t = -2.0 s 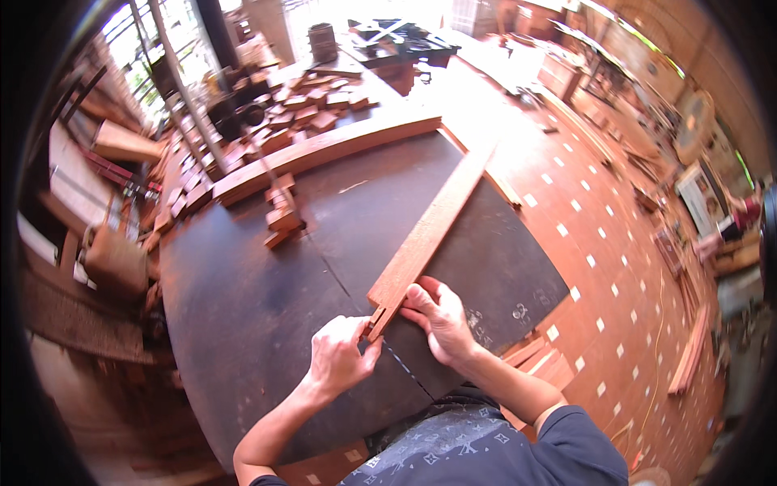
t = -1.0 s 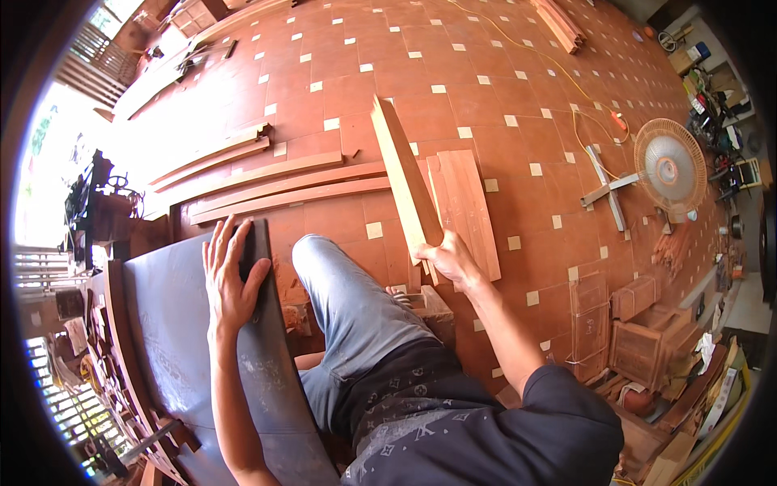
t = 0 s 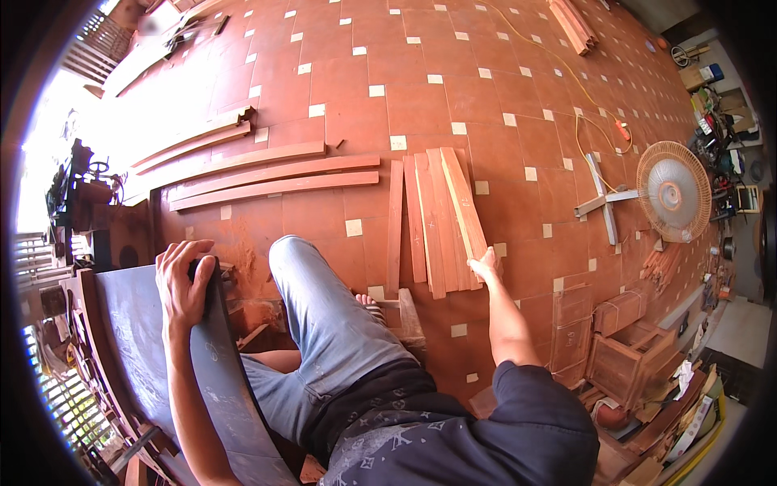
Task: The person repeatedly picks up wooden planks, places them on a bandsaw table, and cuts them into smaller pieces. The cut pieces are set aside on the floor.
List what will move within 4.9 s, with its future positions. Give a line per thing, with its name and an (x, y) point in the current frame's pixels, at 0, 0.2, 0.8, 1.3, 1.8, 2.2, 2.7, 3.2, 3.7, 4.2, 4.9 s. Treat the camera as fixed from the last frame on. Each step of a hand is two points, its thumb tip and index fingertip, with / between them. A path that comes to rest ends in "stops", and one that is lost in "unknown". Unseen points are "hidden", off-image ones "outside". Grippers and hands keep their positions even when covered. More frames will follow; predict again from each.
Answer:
left hand: (214, 257)/(206, 246) (211, 255)/(204, 247) (207, 251)/(197, 265) (229, 275)/(208, 290) (240, 262)/(234, 291) (249, 263)/(242, 296) (271, 181)/(262, 187) (350, 41)/(343, 50) outside/(404, 3) outside (566, 44)/(561, 47)
right hand: (469, 261)/(487, 252) (466, 259)/(484, 251) (476, 273)/(481, 278) (452, 223)/(451, 229) (496, 134)/(496, 159) (509, 182)/(508, 202) (499, 142)/(497, 155) (529, 97)/(528, 104) (572, 55)/(573, 60) (590, 61)/(594, 70) (574, 60)/(580, 61)

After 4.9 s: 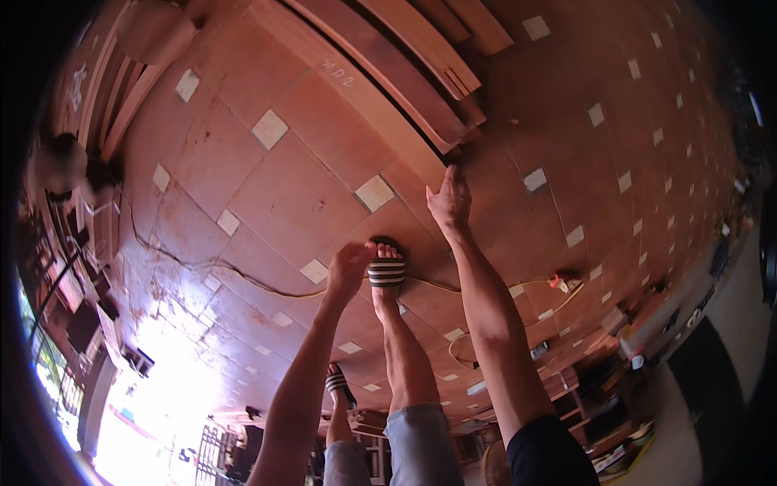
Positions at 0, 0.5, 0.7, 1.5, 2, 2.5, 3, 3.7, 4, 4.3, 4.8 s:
stack of slotted wooden planks: (358, 95) (331, 192) (307, 281) (294, 465) outside (247, 473) outside outside outside stops
left hand: (370, 250)/(366, 247) (404, 271)/(402, 251) (390, 303)/(379, 282) (318, 475)/(325, 457) (408, 467)/(417, 461) (349, 466)/(355, 460) outside outside outside outside outside
right hand: (425, 189)/(446, 168) (397, 314)/(431, 296) (391, 360)/(401, 345) (279, 456)/(286, 438) outside/(250, 473) (245, 474)/(240, 465) outside outside outside outside outside

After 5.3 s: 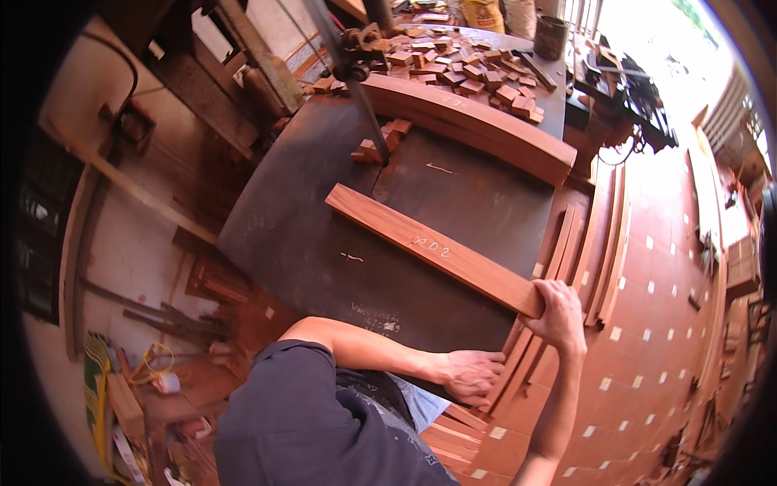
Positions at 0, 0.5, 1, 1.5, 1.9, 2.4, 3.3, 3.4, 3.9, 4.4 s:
slotted wooden plank with chalk marking: (437, 249) (446, 242) (431, 238) (431, 239) (424, 235) (418, 257) (454, 187) stops
left hand: (485, 406)/(474, 389) (497, 407)/(502, 393) (357, 224)/(347, 198) (366, 219)/(370, 189) (355, 197)/(358, 179) (335, 220)/(334, 215) (368, 173)/(365, 173) stops
right hand: (525, 316)/(536, 286) (513, 309)/(535, 288) (442, 250)/(470, 226) (437, 257)/(470, 231) (432, 254)/(467, 234) (420, 275)/(455, 260) (459, 207)/(494, 190) stops

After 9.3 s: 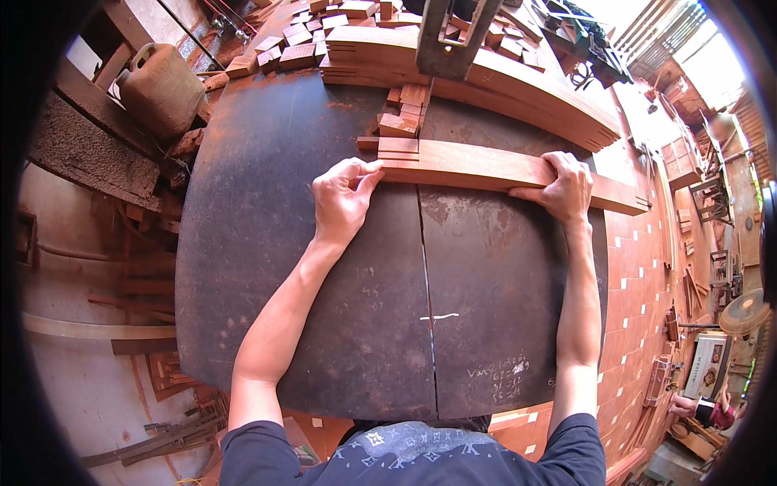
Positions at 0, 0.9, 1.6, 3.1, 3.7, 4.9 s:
slotted wooden plank with chalk marking: (512, 170) (514, 169) (528, 169) stops
bunch of small wooden offcut blocks: (403, 114) (403, 114) (403, 114) (403, 114) (402, 119) (377, 119)
left hand: (376, 169)/(374, 172) (380, 166)/(377, 165) (398, 167)/(391, 164) (385, 158)/(384, 145) (380, 162)/(405, 93) (365, 158)/(405, 103)
right hand: (510, 192)/(545, 162) (511, 189)/(545, 160) (521, 187)/(553, 158) stops

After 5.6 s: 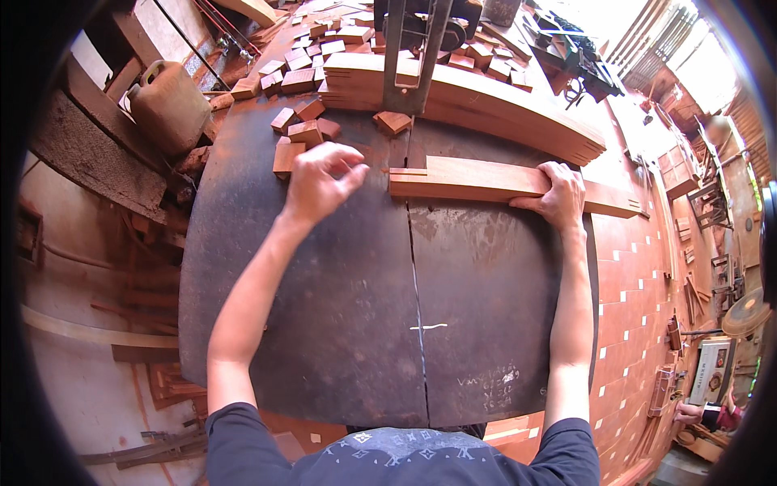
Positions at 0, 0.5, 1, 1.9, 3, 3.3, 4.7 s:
slotted wooden plank with chalk marking: (512, 182) (510, 180) (510, 179) (510, 178) (346, 237) (319, 229) (307, 183)
left hand: (361, 166)/(355, 158) (390, 181)/(385, 178) (390, 179)/(384, 176) (388, 178)/(378, 178) (261, 250)/(264, 219) (298, 250)/(284, 216) (292, 203)/(276, 171)
right hand: (510, 202)/(540, 171) (509, 199)/(540, 169) (508, 198)/(540, 169) (508, 198)/(540, 170) (487, 270)/(518, 238) (450, 255)/(453, 235) (441, 210)/(445, 205)

